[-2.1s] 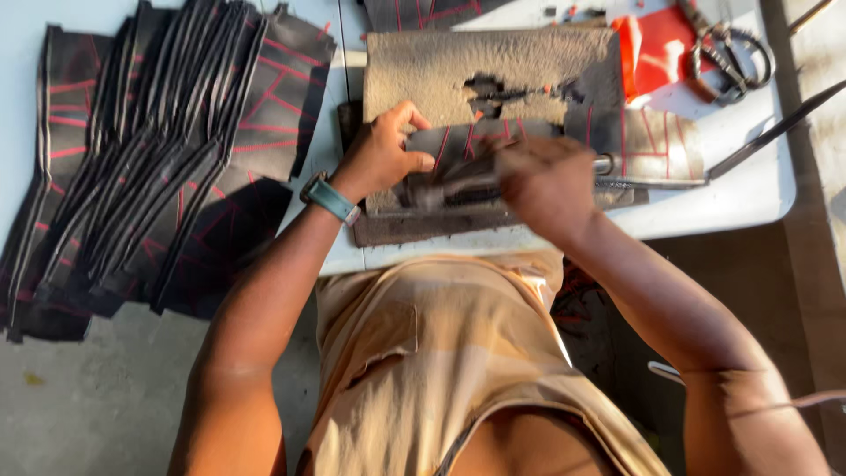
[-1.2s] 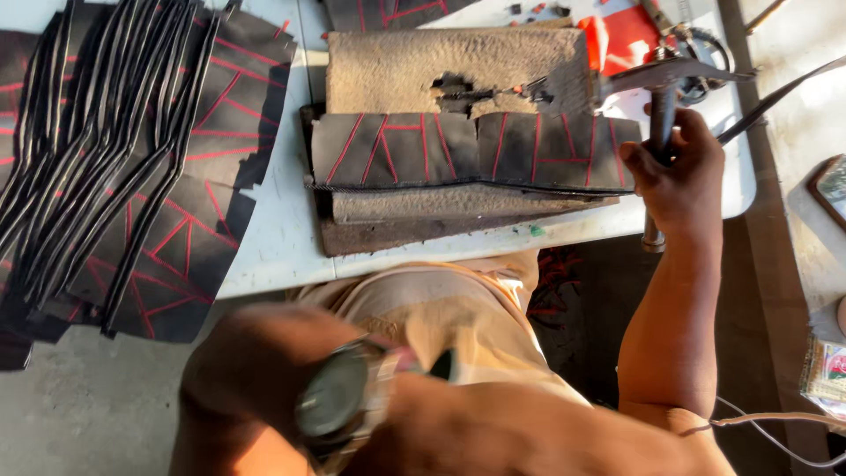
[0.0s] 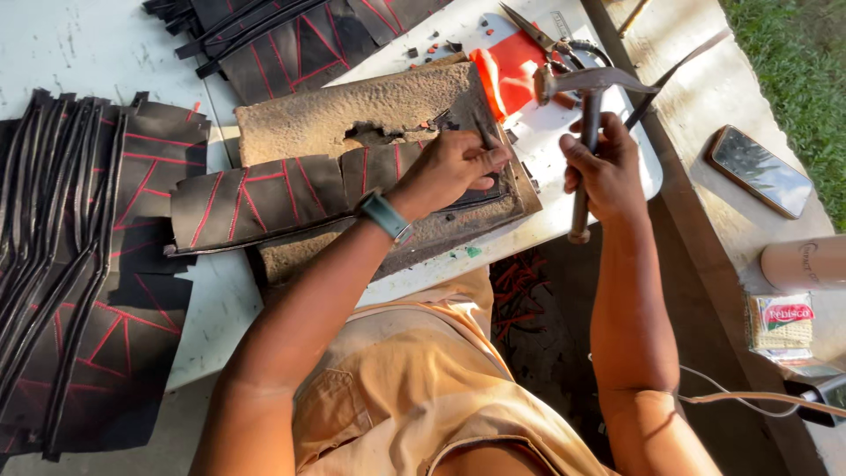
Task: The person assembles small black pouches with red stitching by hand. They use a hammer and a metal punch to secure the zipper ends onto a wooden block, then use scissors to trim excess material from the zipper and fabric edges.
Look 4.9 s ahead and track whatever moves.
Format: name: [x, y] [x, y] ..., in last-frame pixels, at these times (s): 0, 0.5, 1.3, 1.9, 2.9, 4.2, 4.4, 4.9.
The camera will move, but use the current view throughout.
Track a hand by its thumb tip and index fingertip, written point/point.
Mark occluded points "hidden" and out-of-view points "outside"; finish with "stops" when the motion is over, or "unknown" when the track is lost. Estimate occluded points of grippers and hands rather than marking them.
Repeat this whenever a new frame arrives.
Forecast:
metal hammer: [590, 126] [724, 116] [753, 108] [778, 101] [612, 106] [600, 77] [648, 76] [601, 81]
thin metal punch: [484, 138] [492, 151] [506, 168] [571, 129] [412, 167] [406, 175] [406, 170] [408, 177]
black red-stitched zipper panel: [338, 192] [338, 182] [340, 183] [397, 185] [416, 179] stops
left hand: [502, 157]/[504, 160] [500, 179]/[494, 170] [503, 192]/[512, 154] [572, 154]/[560, 149] [426, 193]/[417, 189] [425, 190]/[412, 189] [423, 191]/[412, 191] [424, 199]/[412, 194]
right hand: [562, 136]/[574, 129] [675, 126]/[700, 120] [690, 117]/[712, 103] [732, 112]/[744, 109] [585, 129]/[600, 99] [592, 100]/[609, 80] [642, 108]/[650, 73] [608, 133]/[615, 105]

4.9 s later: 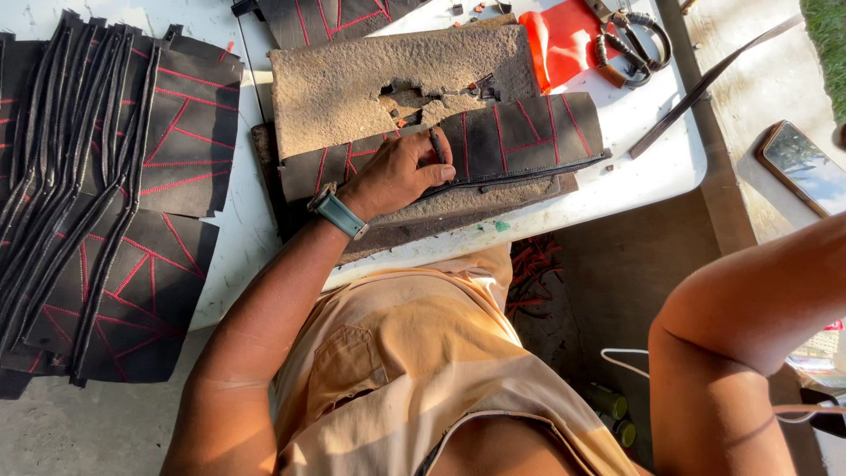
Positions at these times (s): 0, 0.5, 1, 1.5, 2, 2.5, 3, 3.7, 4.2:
metal hammer: [667, 55] [622, 58] [639, 63] [665, 75] [564, 83] [603, 39] [595, 21] [657, 85] [618, 65]
thin metal punch: [439, 147] [451, 160] [436, 130] [421, 98] [341, 145] [346, 154] [356, 169] [340, 123] hidden
black red-stitched zipper panel: [447, 152] [441, 146] [467, 139] [499, 127] [489, 135] [492, 123] [491, 126] [488, 131] [503, 131]
left hand: [453, 171]/[441, 165] [457, 180]/[445, 166] [479, 160]/[472, 149] [432, 127]/[418, 131] [355, 171]/[349, 169] [359, 179]/[349, 174] [363, 193]/[351, 181] [373, 140]/[355, 147] [539, 150]/[528, 95]
right hand: [666, 114]/[680, 83] [613, 104]/[625, 85] [619, 96]/[646, 57] [637, 110]/[669, 83] [542, 114]/[561, 71] [566, 91]/[588, 56] [551, 117]/[560, 104] [625, 109]/[646, 93] [581, 101]/[592, 79]

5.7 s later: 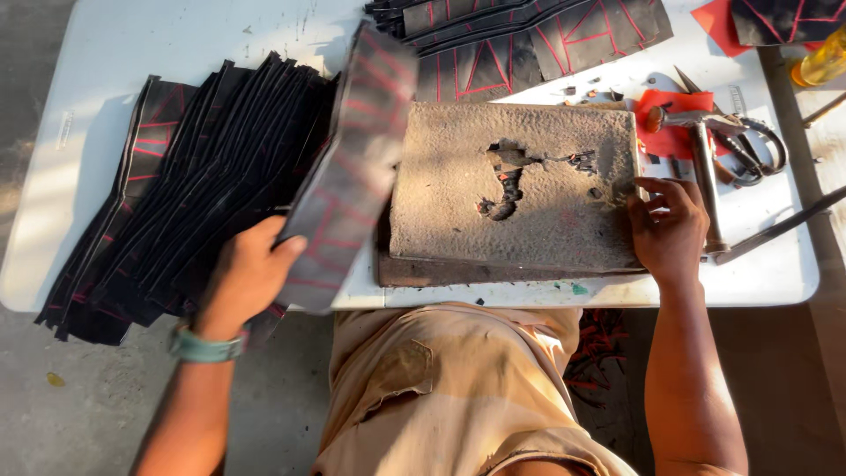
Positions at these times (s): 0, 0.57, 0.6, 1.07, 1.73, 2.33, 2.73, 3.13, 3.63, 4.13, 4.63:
black red-stitched zipper panel: [350, 172] [283, 175] [280, 170] stops
black red-stitched zipper panel: [529, 56] [529, 56] [529, 56] [539, 38] [540, 31] outside [574, 82] [581, 196] [548, 87] [585, 105] [567, 98]
scissors with wrapped handles: [727, 130] [727, 130] [727, 130] [727, 130] [727, 135] outside [655, 114] [616, 100] [663, 89] [660, 104] [641, 112]
left hand: [300, 238]/[293, 224] [308, 208]/[307, 184] [307, 206]/[305, 184] [538, 60]/[528, 22] [559, 66]/[531, 31] outside unknown
right hand: [630, 195]/[639, 182] [634, 204]/[641, 193] [635, 204]/[641, 193] [629, 212]/[629, 204] [744, 174]/[752, 141] [786, 137]/[792, 130] [694, 131]/[596, 127] [599, 155]/[572, 139] [618, 118]/[579, 119] [610, 119]/[599, 95] [592, 143]/[585, 120]

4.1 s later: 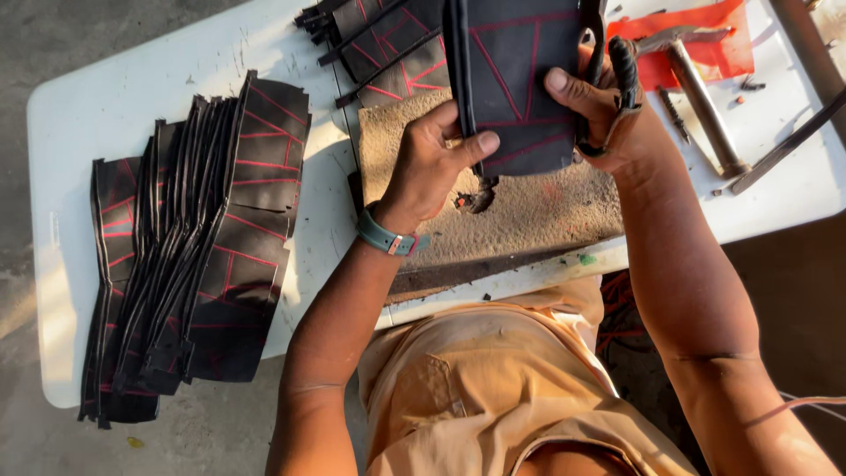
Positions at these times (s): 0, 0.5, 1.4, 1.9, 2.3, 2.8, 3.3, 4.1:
black red-stitched zipper panel: [518, 79] [500, 77] [503, 73] [504, 79] [507, 77] [510, 76] [507, 74] [517, 102]
scissors with wrapped handles: [598, 53] [582, 65] [592, 61] [593, 68] [582, 73] [584, 71] [584, 76] [589, 124]
left hand: [495, 139]/[499, 112] [487, 125]/[490, 107] [490, 147]/[474, 78] [489, 141]/[458, 67] [490, 144]/[477, 97] [489, 147]/[481, 99] [487, 147]/[480, 97] [475, 73]/[468, 63]
right hand: [555, 82]/[539, 59] [547, 110]/[536, 87] [535, 126]/[539, 73] [531, 120]/[543, 78] [526, 127]/[539, 111] [526, 130]/[534, 93] [523, 134]/[528, 106] [523, 172]/[547, 155]

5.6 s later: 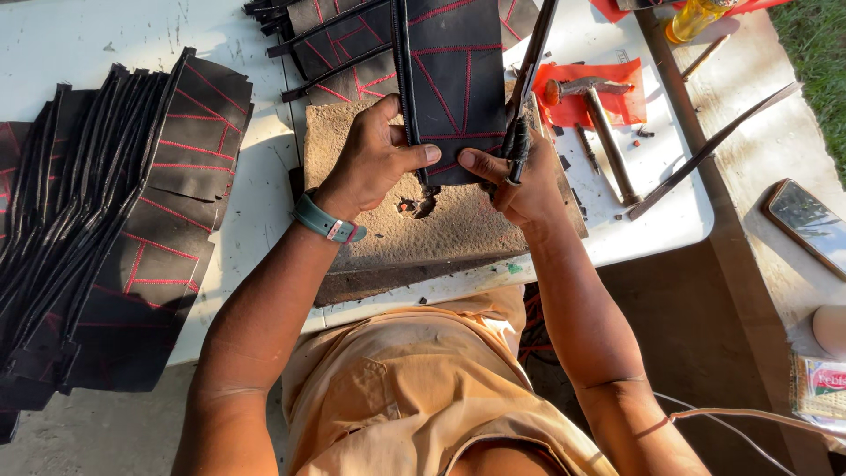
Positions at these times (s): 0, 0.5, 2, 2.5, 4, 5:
black red-stitched zipper panel: [452, 86] [475, 129] [437, 81] [463, 87] [392, 211] [442, 229]
scissors with wrapped handles: [525, 95] [544, 169] [509, 83] [540, 112] [505, 209] [528, 215]
left hand: [437, 152]/[433, 111] [432, 110]/[429, 107] [429, 147]/[432, 126] [430, 139]/[429, 112] [438, 167]/[452, 133] [489, 183]/[499, 154]
right hand: [463, 155]/[471, 125] [467, 195]/[495, 161] [463, 138]/[471, 115] [454, 178]/[473, 140] [489, 240]/[500, 233] [518, 242]/[528, 239]

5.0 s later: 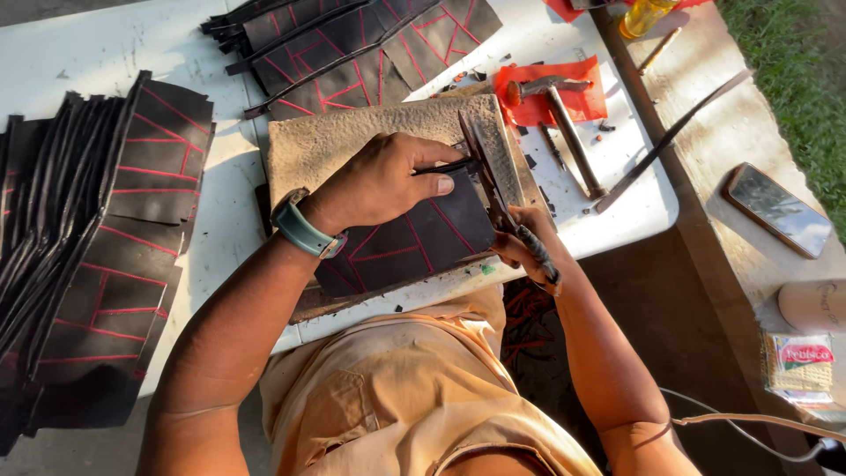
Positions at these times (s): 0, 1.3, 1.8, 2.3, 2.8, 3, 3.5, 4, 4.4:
black red-stitched zipper panel: [410, 231] [378, 251] [393, 242] [393, 240] [414, 164] [418, 133] [451, 112] [456, 116] [479, 208]
scissors with wrapped handles: [500, 209] [557, 141] [490, 246] [492, 236] [500, 152] [528, 144] stops
left hand: [453, 183]/[461, 152] [443, 222]/[452, 201] [445, 200]/[463, 164] [446, 199]/[462, 168] [366, 95]/[371, 86] [359, 79]/[365, 79] [428, 164]/[421, 138] [431, 169]/[424, 133] [436, 211]/[452, 185]
right hand: [491, 237]/[501, 233] [518, 178]/[518, 171] [476, 278]/[473, 253] [476, 265]/[488, 267] [510, 188]/[520, 153] [490, 159]/[500, 120] [470, 156]/[460, 145] [454, 175]/[460, 138] [452, 201]/[477, 178]

